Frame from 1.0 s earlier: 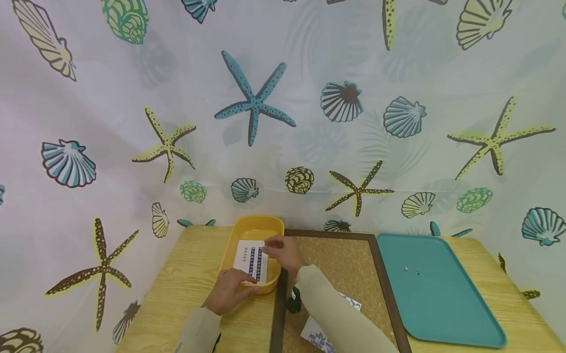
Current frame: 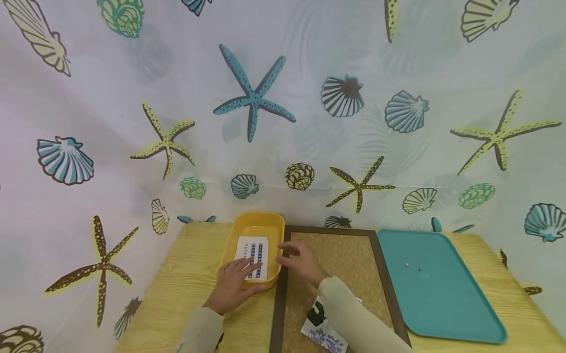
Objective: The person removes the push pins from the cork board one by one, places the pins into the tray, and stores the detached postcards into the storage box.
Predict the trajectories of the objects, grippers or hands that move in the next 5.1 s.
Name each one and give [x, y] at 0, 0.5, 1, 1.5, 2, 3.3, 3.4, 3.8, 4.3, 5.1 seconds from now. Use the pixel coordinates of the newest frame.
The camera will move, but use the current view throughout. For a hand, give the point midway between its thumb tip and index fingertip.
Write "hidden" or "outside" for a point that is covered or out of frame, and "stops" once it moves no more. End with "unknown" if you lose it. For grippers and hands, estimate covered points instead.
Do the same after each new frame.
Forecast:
left hand: [266, 270] [272, 269] [282, 276] [290, 279] [295, 285] [317, 305] [318, 307] [318, 312] [318, 324] [319, 326]
right hand: [278, 248] [294, 253] [310, 252] [320, 255] [330, 263] [351, 278] [352, 279] [355, 285] [358, 292] [356, 293]

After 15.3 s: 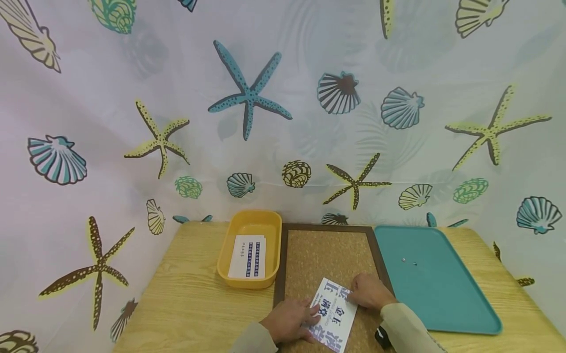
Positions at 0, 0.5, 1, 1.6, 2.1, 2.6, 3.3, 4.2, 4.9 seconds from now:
small dark push pin: hidden hidden hidden hidden hidden hidden [359, 294] [389, 278] [411, 286]
right hand: [352, 292] [352, 290] [352, 290] [352, 289] [354, 293] [355, 293] [356, 289] [387, 274] [406, 281]

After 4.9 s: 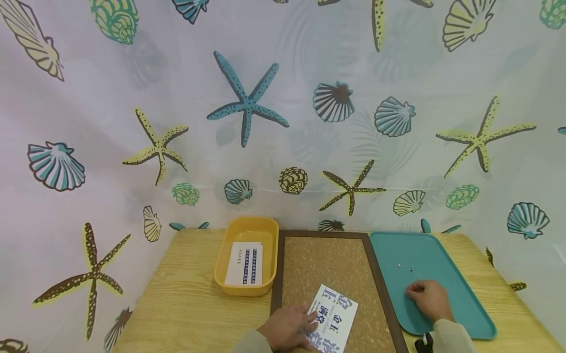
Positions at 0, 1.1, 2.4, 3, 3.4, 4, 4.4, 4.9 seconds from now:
right hand: [403, 286] [410, 289] [406, 273] [389, 269] [375, 273] [360, 285] [355, 292] [352, 292]

